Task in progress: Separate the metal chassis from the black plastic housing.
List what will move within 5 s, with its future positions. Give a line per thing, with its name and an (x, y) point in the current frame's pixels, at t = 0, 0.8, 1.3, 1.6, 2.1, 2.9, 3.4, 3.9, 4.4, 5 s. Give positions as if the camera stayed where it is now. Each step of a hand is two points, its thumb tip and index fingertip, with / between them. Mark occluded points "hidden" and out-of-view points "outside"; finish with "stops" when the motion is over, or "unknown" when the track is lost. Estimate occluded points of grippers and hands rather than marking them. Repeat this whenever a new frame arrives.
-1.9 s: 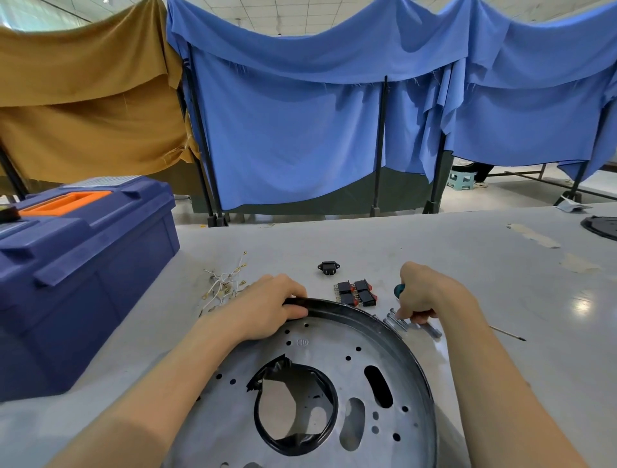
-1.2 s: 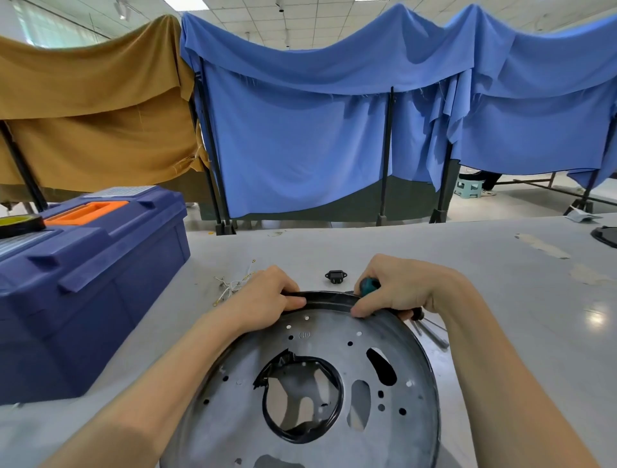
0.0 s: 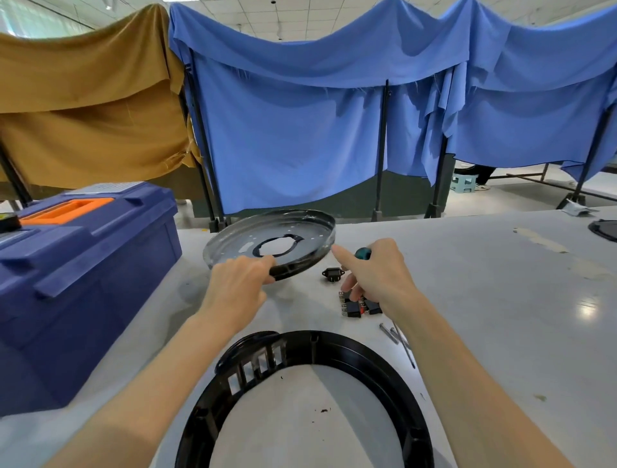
round metal chassis plate: (273, 244) (218, 267) (220, 267) (204, 274) stops
black plastic ring housing: (307, 415) (307, 415) (307, 415) (309, 428) (318, 412) (311, 392) (302, 365) (258, 309) (249, 268) (249, 262)
teal-handled screwdriver: (364, 255) (359, 258) (346, 298) (345, 320) (362, 302) (368, 286) (376, 279) (366, 268) (265, 372) (266, 382)
left hand: (260, 272)/(269, 266) (199, 293)/(214, 286) (209, 290)/(227, 271) (296, 319)/(294, 319) (300, 319)/(307, 320) (294, 307)/(291, 292) (267, 289)/(236, 298) (197, 288)/(178, 310) (195, 298)/(181, 312) (198, 303)/(190, 308)
right hand: (334, 244)/(348, 268) (335, 257)/(343, 270) (314, 338)/(339, 326) (339, 353)/(343, 341) (352, 326)/(363, 323) (354, 309)/(371, 309) (366, 302)/(380, 296) (340, 281)/(357, 286) (231, 427)/(259, 379) (260, 397)/(263, 390)

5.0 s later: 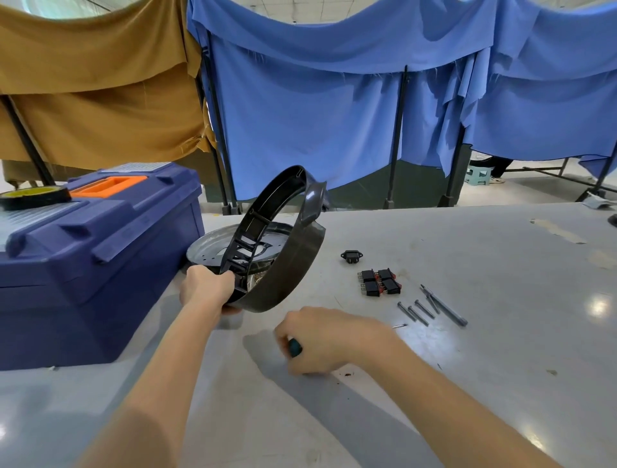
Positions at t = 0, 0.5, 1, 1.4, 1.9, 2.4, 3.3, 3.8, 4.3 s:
black plastic ring housing: (274, 241) (293, 256) (300, 266) (303, 271) (305, 273) (312, 286) (310, 313) (312, 318) (312, 322)
teal-handled screwdriver: (295, 347) (426, 308) (431, 343) (430, 347) (428, 309) (414, 345) (359, 407) (443, 299) (448, 295)
small silver nut: (433, 401) (433, 401) (433, 401) (446, 392) (413, 333) stops
small silver nut: hidden hidden outside outside outside outside outside (432, 329) (428, 330)
left hand: (227, 277)/(220, 282) (233, 272)/(224, 281) (233, 270)/(224, 281) (233, 270)/(224, 284) (235, 270)/(225, 282) (240, 272)/(231, 279) (236, 298)/(228, 301) (236, 300)/(230, 305) (237, 301)/(233, 309)
right hand: (289, 360)/(292, 355) (435, 333)/(445, 333) (426, 402)/(452, 378) (444, 392)/(441, 383) (417, 329)/(427, 319) (403, 380)/(407, 377) (353, 450)/(356, 448) (434, 323)/(442, 323) (431, 307)/(435, 313)

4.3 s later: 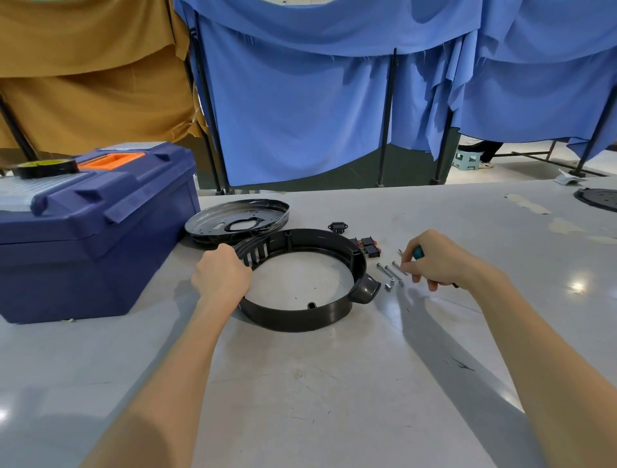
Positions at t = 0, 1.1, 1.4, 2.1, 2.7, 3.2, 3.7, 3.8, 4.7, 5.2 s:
black plastic ring housing: (301, 279) (312, 227) (308, 215) (325, 231) (294, 234) (265, 265) (246, 258) (246, 257) (232, 260) (230, 261)
teal-handled screwdriver: (418, 253) (382, 205) (384, 201) (393, 212) (370, 210) (394, 213) (386, 223) (384, 224) (370, 218) (361, 226)
left hand: (234, 263)/(230, 267) (301, 287)/(293, 297) (291, 267)/(290, 306) (233, 228)/(255, 251) (377, 268)/(356, 262) (345, 271)/(340, 275) (346, 244)/(327, 245) (342, 243)/(326, 242) (321, 239)/(309, 237) (318, 239)/(305, 239)
right hand: (404, 264)/(408, 269) (361, 196)/(368, 216) (370, 197)/(376, 212) (385, 220)/(399, 222) (355, 212)/(365, 225) (393, 169)/(378, 183) (414, 184)/(392, 211) (408, 191)/(390, 214) (357, 225)/(353, 225) (348, 232)/(343, 234)

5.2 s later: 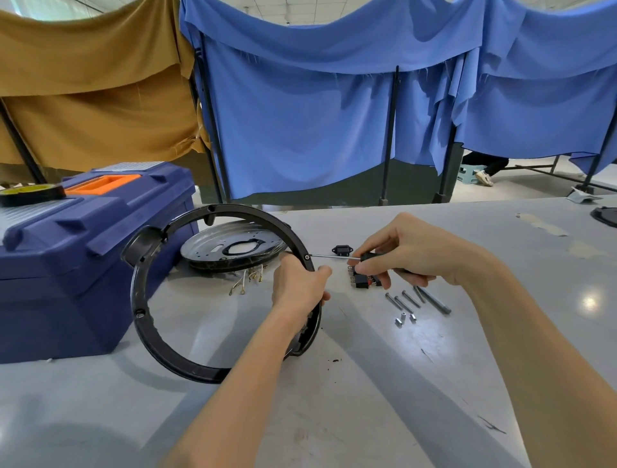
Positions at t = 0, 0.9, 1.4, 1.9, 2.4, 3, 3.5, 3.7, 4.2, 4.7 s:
black plastic ring housing: (226, 292) (212, 289) (219, 284) (232, 284) (238, 285) (238, 286) (235, 281) (234, 280) (222, 277) (224, 276)
teal-handled screwdriver: (369, 259) (367, 260) (395, 295) hidden hidden hidden hidden hidden (437, 299) (497, 304)
left hand: (322, 268)/(308, 268) (313, 258)/(292, 248) (311, 259)/(285, 242) (317, 268)/(292, 242) (318, 268)/(293, 239) (319, 268)/(291, 238) (318, 267)/(295, 240) (320, 264)/(295, 241) (307, 257)/(285, 243) (310, 259)/(287, 242)
right hand: (354, 265)/(349, 266) (352, 268)/(352, 271) (336, 267)/(340, 283) (326, 264)/(330, 280) (330, 268)/(331, 283) (331, 269)/(330, 282) (328, 270)/(333, 283) (325, 269)/(334, 286) (364, 266)/(377, 284) (428, 314)/(451, 326)

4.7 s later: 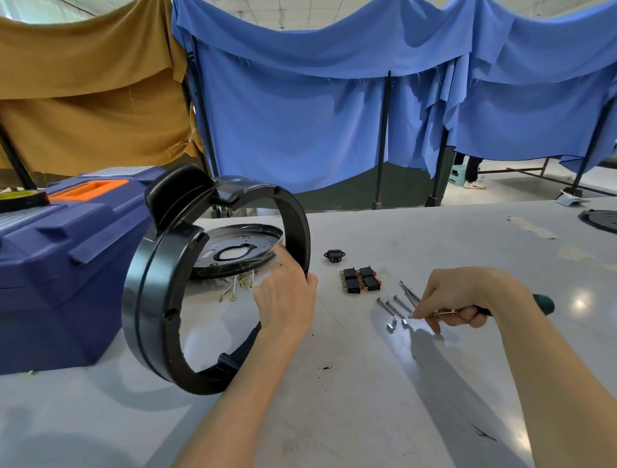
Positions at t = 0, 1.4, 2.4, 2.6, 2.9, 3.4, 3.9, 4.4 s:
black plastic ring housing: (213, 283) (289, 265) (337, 260) (348, 257) (315, 286) (296, 328) (298, 332) (296, 336)
teal-handled screwdriver: (487, 309) (369, 273) (383, 270) (386, 279) (420, 319) (433, 341) (424, 345) (442, 324)
left hand: (301, 265)/(278, 247) (324, 295)/(308, 272) (409, 230)/(382, 168) (385, 253)/(374, 233) (395, 279)/(376, 266) (345, 426)/(360, 372) (373, 342)/(370, 319) (368, 420)/(367, 376)
right hand: (419, 319)/(441, 332) (362, 206)/(363, 209) (389, 238)/(400, 235) (393, 239)/(409, 242) (410, 222)/(390, 255) (373, 287)/(388, 297) (397, 303)/(393, 303) (441, 295)/(448, 306)

